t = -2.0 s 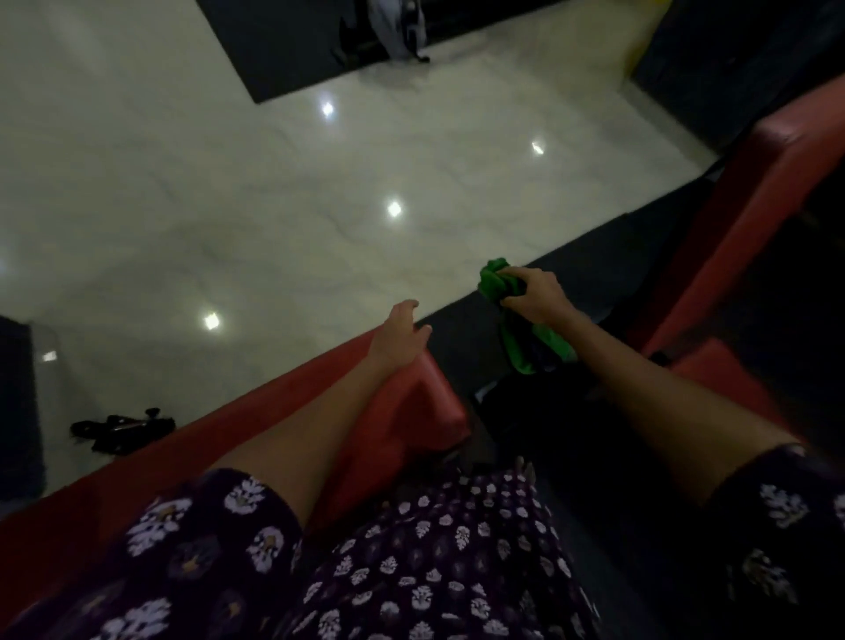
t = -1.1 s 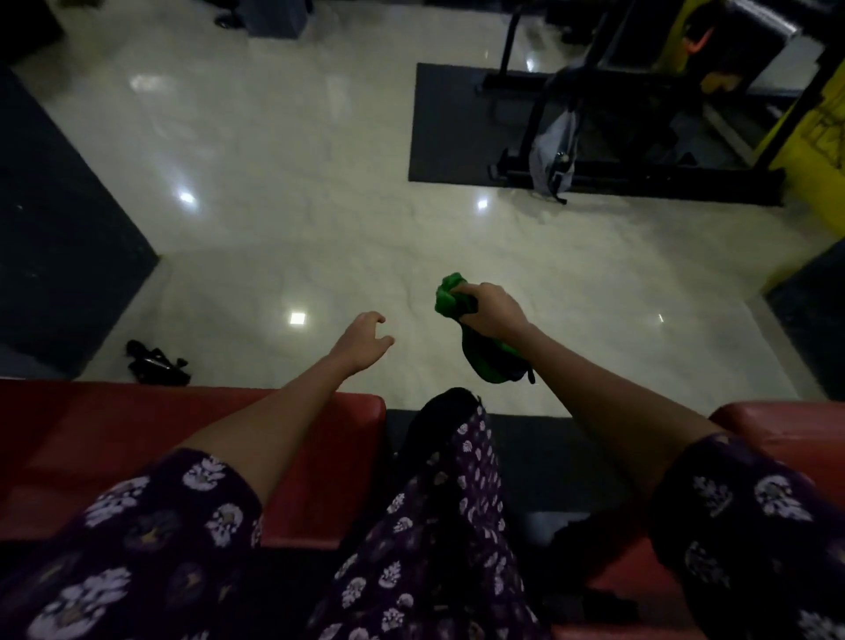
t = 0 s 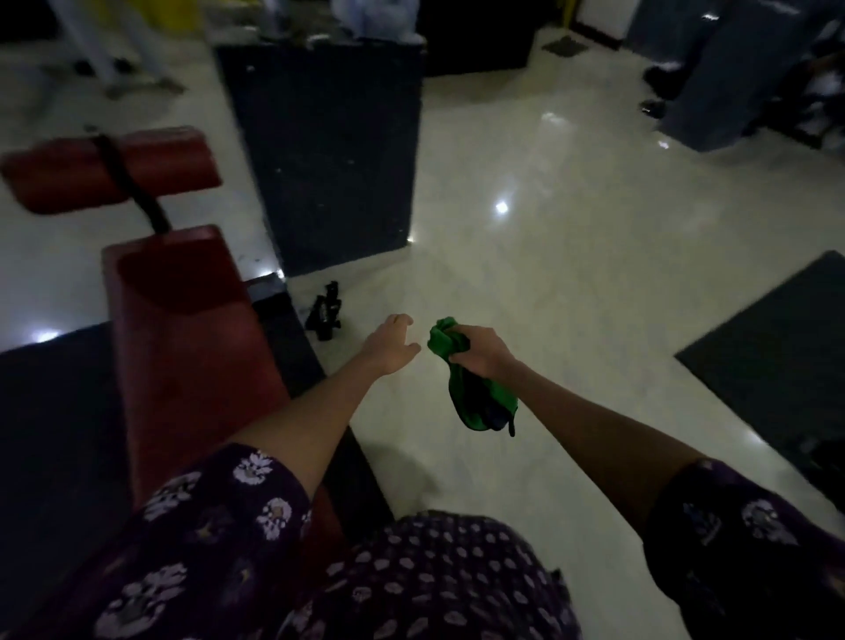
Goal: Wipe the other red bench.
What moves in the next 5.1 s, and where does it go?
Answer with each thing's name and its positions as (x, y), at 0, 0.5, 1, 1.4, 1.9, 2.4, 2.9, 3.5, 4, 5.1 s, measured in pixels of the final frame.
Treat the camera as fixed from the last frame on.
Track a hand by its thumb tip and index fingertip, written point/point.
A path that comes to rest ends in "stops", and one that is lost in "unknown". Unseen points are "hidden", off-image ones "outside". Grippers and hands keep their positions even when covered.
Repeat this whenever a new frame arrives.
green cleaning cloth: (470, 379) (406, 399) (398, 524) (360, 555) (341, 517) (330, 489) (316, 463) (295, 409) (286, 383) (262, 331)
left hand: (418, 344)/(409, 321) (333, 457)/(304, 444) (346, 542)/(325, 522) (303, 506)/(281, 489) (296, 492)/(278, 477) (297, 493)/(277, 480) (295, 488)/(277, 480) (260, 397)/(243, 385) (261, 398)/(246, 390) (236, 327)/(214, 323)
right hand: (451, 359)/(446, 333) (385, 397)/(365, 375) (385, 513)/(376, 490) (358, 560)/(353, 535) (343, 532)/(336, 507) (330, 503)/(325, 481) (312, 467)/(306, 448) (290, 409)/(290, 391) (282, 388)/(285, 371) (257, 335)/(258, 324)

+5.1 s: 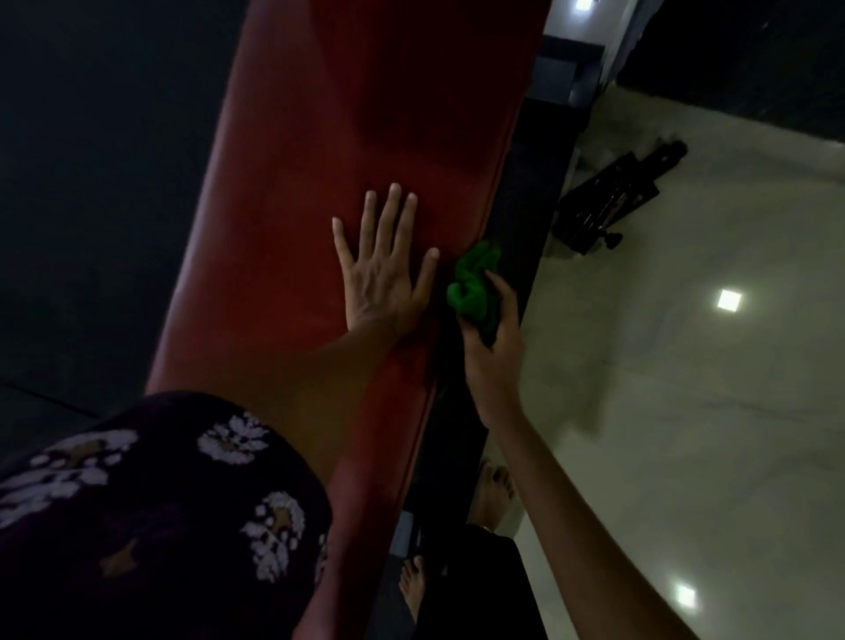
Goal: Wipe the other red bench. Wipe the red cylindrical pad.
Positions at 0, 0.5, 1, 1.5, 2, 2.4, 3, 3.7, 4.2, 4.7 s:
green cleaning cloth: (473, 293) (490, 247) (509, 181) (548, 64) (563, 2) outside outside hidden hidden hidden
left hand: (431, 245)/(404, 194) (432, 245)/(406, 193) (438, 195)/(412, 166) (501, 29)/outside (499, 34)/outside (496, 45)/(472, 3) outside unknown
right hand: (456, 299)/(478, 264) (471, 253)/(492, 224) (498, 164)/(521, 130) (534, 55)/(545, 47) outside outside outside unknown

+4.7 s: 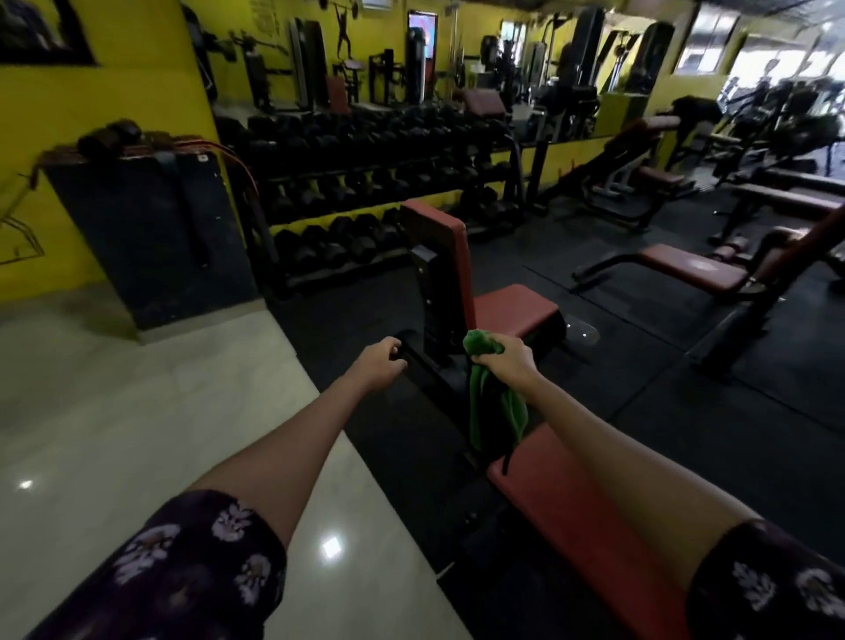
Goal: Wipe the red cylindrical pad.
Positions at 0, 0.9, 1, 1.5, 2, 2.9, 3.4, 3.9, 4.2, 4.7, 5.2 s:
green cleaning cloth: (492, 393) (529, 296) (543, 288) (604, 274) (723, 288) outside outside outside outside outside outside
left hand: (403, 362)/(397, 343) (496, 268)/(500, 258) (509, 260)/(514, 251) (576, 243)/(583, 239) (697, 250)/(705, 247) outside outside outside outside outside outside
right hand: (472, 361)/(476, 339) (525, 267)/(541, 261) (537, 264)/(553, 259) (607, 251)/(623, 248) (729, 267)/(752, 272) outside outside outside outside outside outside

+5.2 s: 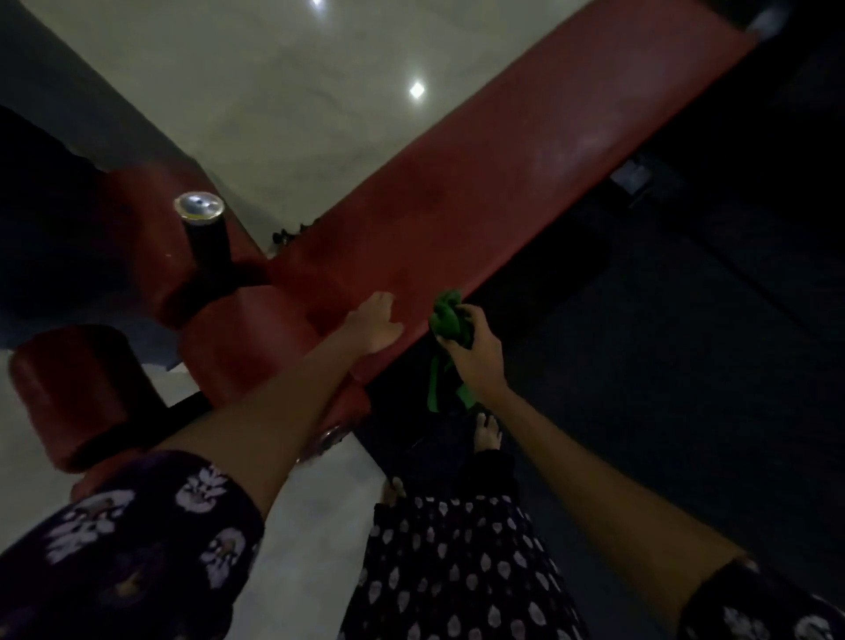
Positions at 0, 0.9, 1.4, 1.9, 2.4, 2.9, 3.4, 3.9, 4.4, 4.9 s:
green cleaning cloth: (450, 346) (414, 350) (441, 327) (481, 291) (500, 273) (519, 258) (552, 226) (578, 206) (585, 202) (597, 190)
left hand: (402, 321)/(393, 295) (441, 280)/(448, 258) (438, 279)/(445, 258) (442, 283)/(445, 260) (451, 288)/(444, 263) (525, 200)/(520, 175) (525, 201)/(519, 178) (526, 201)/(519, 179) (527, 197)/(517, 177) (622, 97)/(621, 72)
right hand: (442, 338)/(454, 313) (401, 364)/(422, 343) (431, 334)/(453, 317) (464, 304)/(487, 290) (488, 278)/(509, 267) (513, 262)/(528, 251) (544, 226)/(557, 221) (567, 204)/(579, 203) (580, 194)/(595, 194) (600, 180)/(613, 176)

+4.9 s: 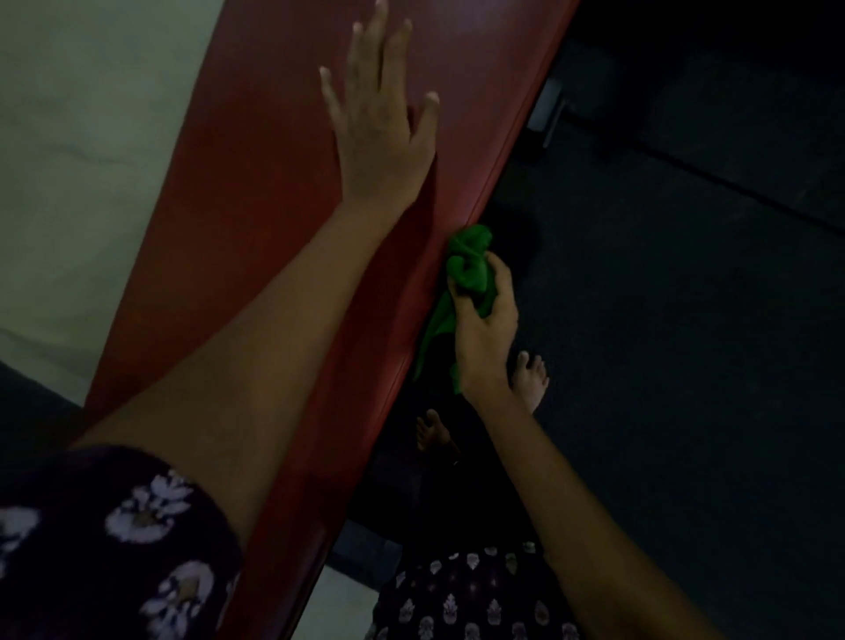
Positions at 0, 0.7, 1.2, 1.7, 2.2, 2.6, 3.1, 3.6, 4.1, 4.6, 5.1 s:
green cleaning cloth: (461, 284) (569, 47) outside (566, 82) (625, 412) hidden hidden hidden outside outside outside
left hand: (426, 90)/(401, 24) (452, 90)/(427, 39) (455, 92)/(428, 37) (452, 90)/(425, 39) (343, 540)/(293, 451) unknown
right hand: (457, 269)/(479, 239) (561, 38)/(590, 9) outside (547, 35)/(506, 7) (534, 389)/(446, 266) unknown

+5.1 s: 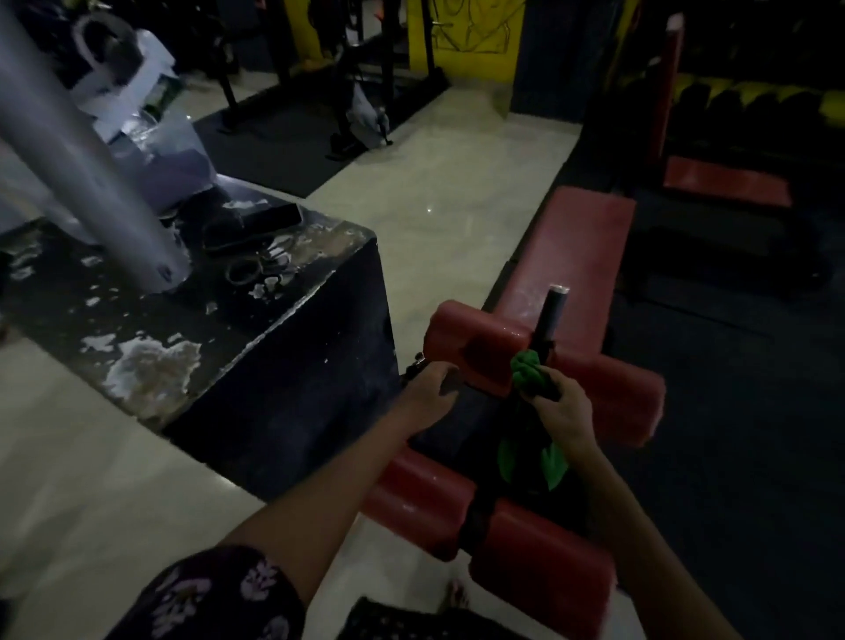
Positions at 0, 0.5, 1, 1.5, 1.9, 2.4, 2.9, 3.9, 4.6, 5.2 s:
green cleaning cloth: (531, 420) (514, 388) (518, 324) (515, 341) (491, 343) (504, 346) (512, 340) (494, 320) (511, 352) (473, 354)
left hand: (452, 392)/(453, 370) (448, 334)/(453, 314) (461, 307)/(462, 298) (461, 307)/(464, 311) (459, 300)/(465, 308) (456, 300)/(461, 302) (451, 300)/(455, 300) (448, 296)/(454, 296) (454, 297)/(463, 306) (474, 312)/(467, 303)
right hand: (525, 394)/(533, 367) (507, 366)/(529, 351) (513, 307)/(534, 291) (502, 324)/(525, 315) (478, 343)/(500, 322) (487, 342)/(509, 323) (498, 312)/(511, 307) (478, 298)/(487, 292) (494, 354)/(518, 337) (455, 351)/(483, 338)

